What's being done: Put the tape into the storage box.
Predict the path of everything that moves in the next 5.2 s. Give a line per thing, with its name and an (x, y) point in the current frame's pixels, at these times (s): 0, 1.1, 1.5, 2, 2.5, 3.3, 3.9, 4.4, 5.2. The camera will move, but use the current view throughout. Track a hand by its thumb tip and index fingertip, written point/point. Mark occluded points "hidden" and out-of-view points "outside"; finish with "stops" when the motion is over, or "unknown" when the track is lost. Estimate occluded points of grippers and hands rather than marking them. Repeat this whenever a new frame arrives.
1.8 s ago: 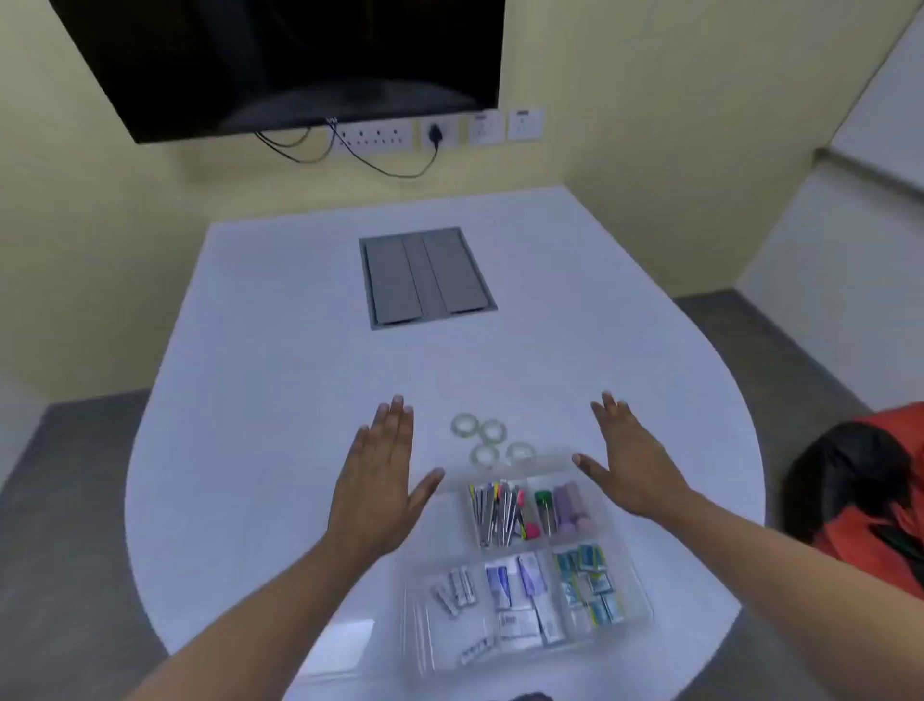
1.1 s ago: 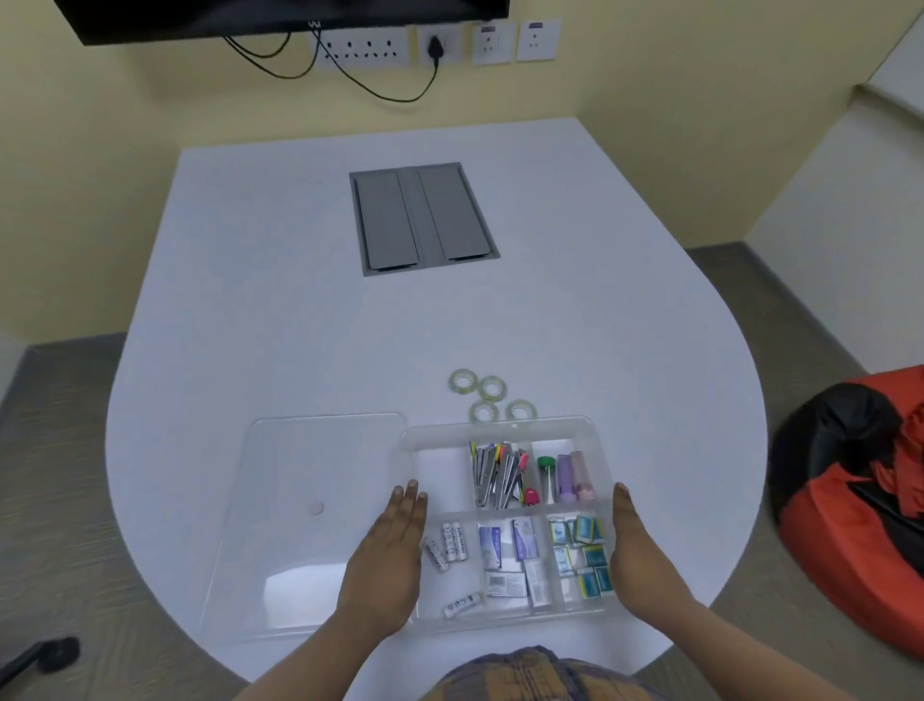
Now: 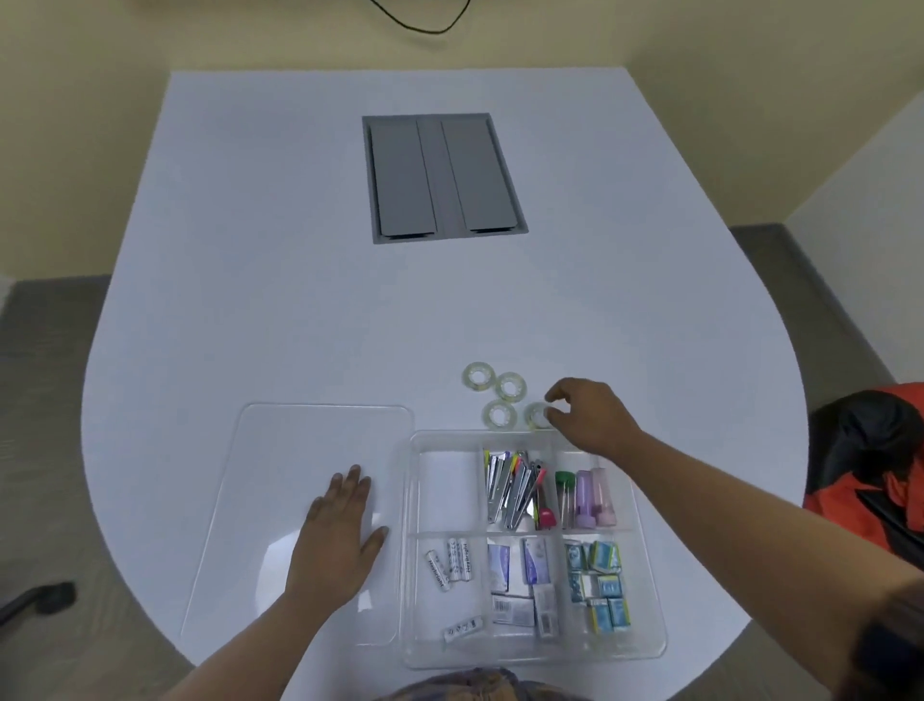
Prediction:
clear tape roll: (539, 416) (545, 393) (488, 457) (456, 509) stops
clear tape roll: (500, 416) (500, 416) (500, 416) (500, 416) (500, 416) (497, 414) (474, 418) (454, 485) (442, 497)
left hand: (385, 522)/(365, 475) (381, 523)/(364, 478) (381, 525)/(363, 478) (393, 499)/(388, 472) (386, 522)/(353, 472) (388, 526)/(358, 475) (434, 441)/(409, 395) (437, 477)/(440, 475) (435, 474)/(441, 465)
right hand: (548, 410)/(549, 399) (545, 387)/(549, 378) (499, 460)/(495, 444) (475, 492)/(459, 488) (453, 488)/(450, 476) (505, 416)/(519, 408) (489, 417)/(493, 405) (494, 428)/(495, 429) (516, 421)/(520, 429)

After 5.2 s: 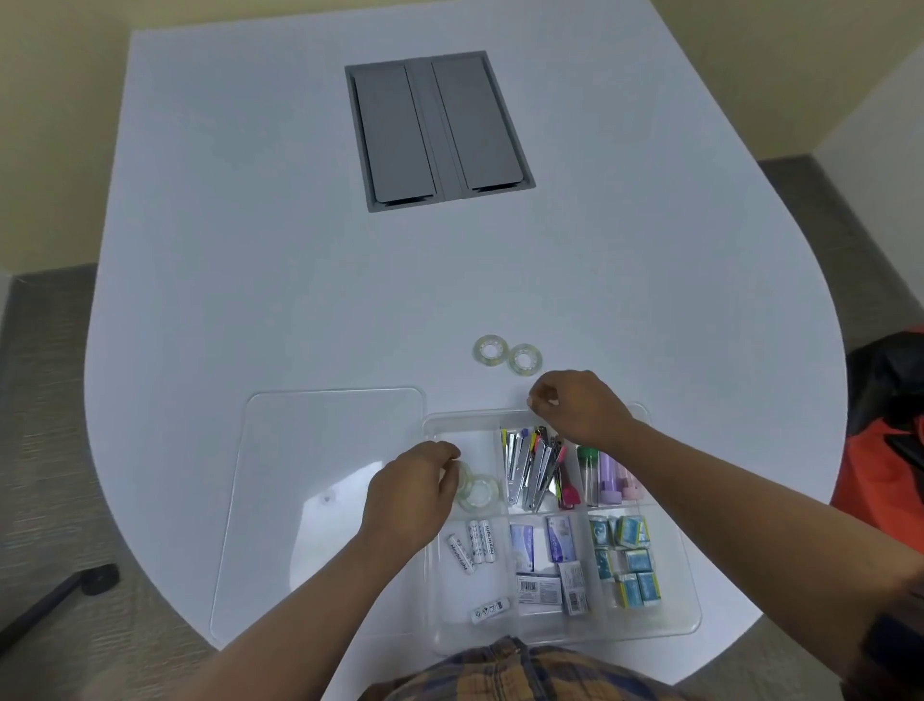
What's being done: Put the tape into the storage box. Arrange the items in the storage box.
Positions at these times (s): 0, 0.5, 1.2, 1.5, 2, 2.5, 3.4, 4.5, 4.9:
clear tape roll: (525, 360) (523, 359) (480, 446) (476, 463) (479, 465) (479, 465) (479, 465) (479, 465) hidden
clear tape roll: (491, 350) (491, 350) (491, 350) (491, 350) (491, 350) (494, 348) (480, 418) (461, 473) (462, 470)
left hand: (452, 460)/(457, 449) (429, 426)/(429, 407) (398, 477)/(377, 435) (399, 477)/(378, 435) (413, 409)/(401, 391) (483, 354)/(475, 346) (484, 440)/(477, 429) (394, 527)/(340, 475) (404, 534)/(330, 471)
right hand: (534, 398)/(538, 406) (536, 376)/(533, 363) (487, 465)/(481, 454) (491, 475)/(482, 469) (526, 414)/(528, 399) (526, 407)/(526, 405) (528, 417)/(530, 394) (509, 480)/(501, 443) (474, 473)/(477, 442)

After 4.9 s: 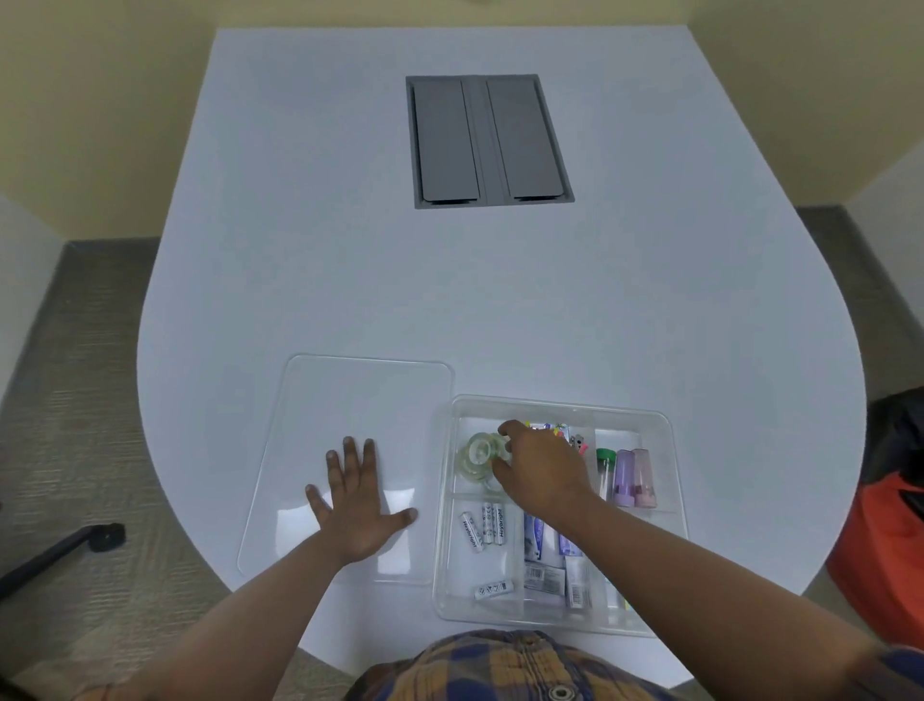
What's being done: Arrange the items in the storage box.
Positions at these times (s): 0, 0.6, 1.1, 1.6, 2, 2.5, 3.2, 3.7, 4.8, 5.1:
clear tape roll: (469, 464) (469, 464) (469, 464) (469, 464) (469, 464) (469, 464) (469, 462) (472, 463) (490, 476) (477, 476)
clear tape roll: (484, 451) (483, 446) (492, 429) stops
right hand: (495, 454)/(500, 427) (486, 443)/(487, 428) (504, 409)/(498, 397) (534, 433)/(516, 428) (522, 450)/(510, 445) (530, 453)/(504, 441) (500, 466)/(480, 453) (515, 463)/(488, 459) (513, 468)/(505, 442) (516, 474)/(503, 457)

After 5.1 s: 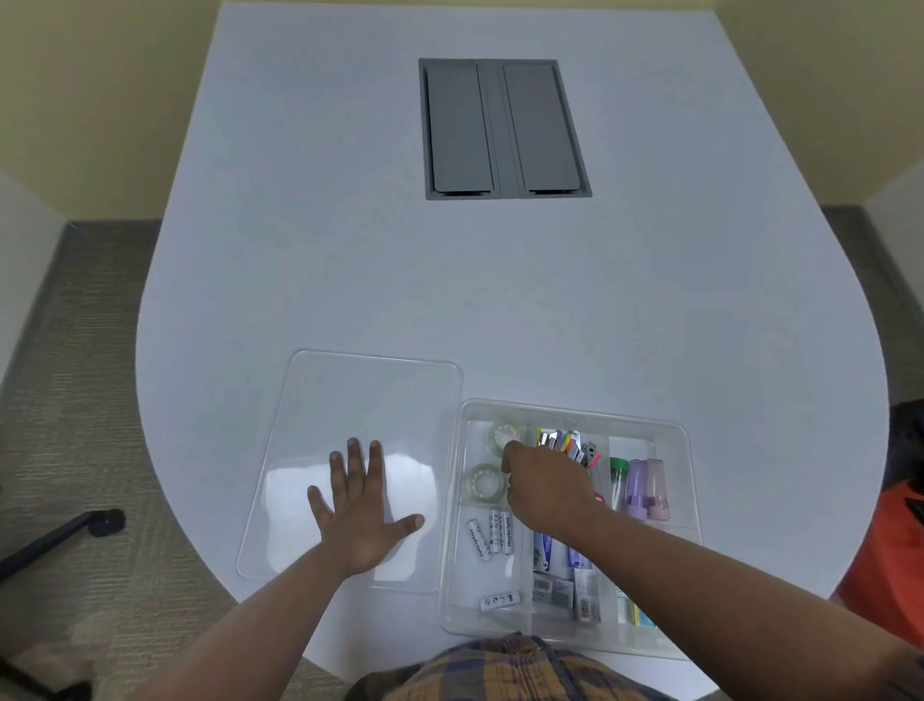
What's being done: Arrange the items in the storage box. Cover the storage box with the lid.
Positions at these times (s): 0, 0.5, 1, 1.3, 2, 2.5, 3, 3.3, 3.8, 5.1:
clear plastic lid: (357, 465) (357, 465) (357, 465) (349, 472) (302, 489) (265, 432) (563, 513) (596, 552) (576, 524) (567, 518)
left hand: (425, 517)/(370, 442) (425, 515)/(370, 441) (422, 513)/(361, 443) (418, 545)/(395, 479) (370, 590)/(366, 567) (34, 394)/(123, 354) (402, 418)/(416, 403) (489, 522)/(478, 465) (482, 483)/(451, 425) (474, 397)/(458, 429)
right hand: (526, 483)/(512, 464) (509, 479)/(500, 464) (519, 529)/(526, 473) (531, 536)/(526, 484) (526, 543)/(529, 482) (582, 537)/(599, 458) (732, 504)/(738, 453) (740, 549)/(739, 511) (698, 536)/(703, 506) (686, 436)/(670, 467)

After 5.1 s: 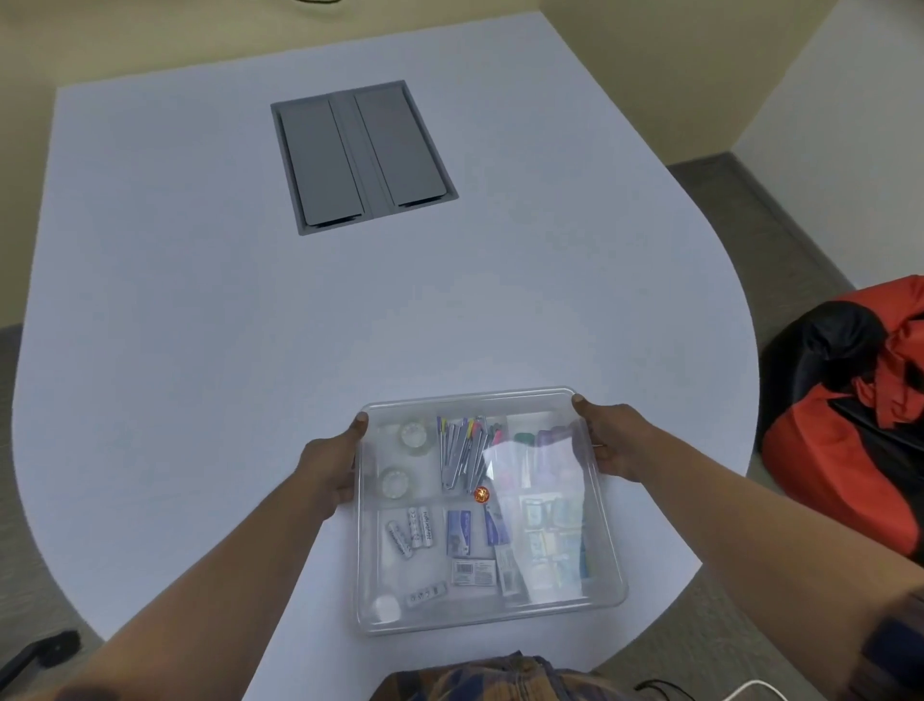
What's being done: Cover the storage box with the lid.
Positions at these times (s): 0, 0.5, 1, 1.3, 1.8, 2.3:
clear plastic lid: (484, 503) (474, 478) (473, 478) (469, 463) (463, 434) (462, 435)
clear compartment storage box with stationery: (484, 512) (474, 487) (473, 487) (469, 472) (463, 445) (462, 445)
left hand: (367, 412)/(365, 447) (362, 415)/(353, 451) (381, 591)/(373, 545) (373, 568)/(372, 528) (366, 527)/(339, 490) (425, 533)/(404, 471)
right hand: (570, 396)/(568, 429) (560, 421)/(559, 439) (583, 553)/(578, 535) (574, 532)/(573, 522) (562, 489)/(583, 442) (513, 499)/(524, 438)

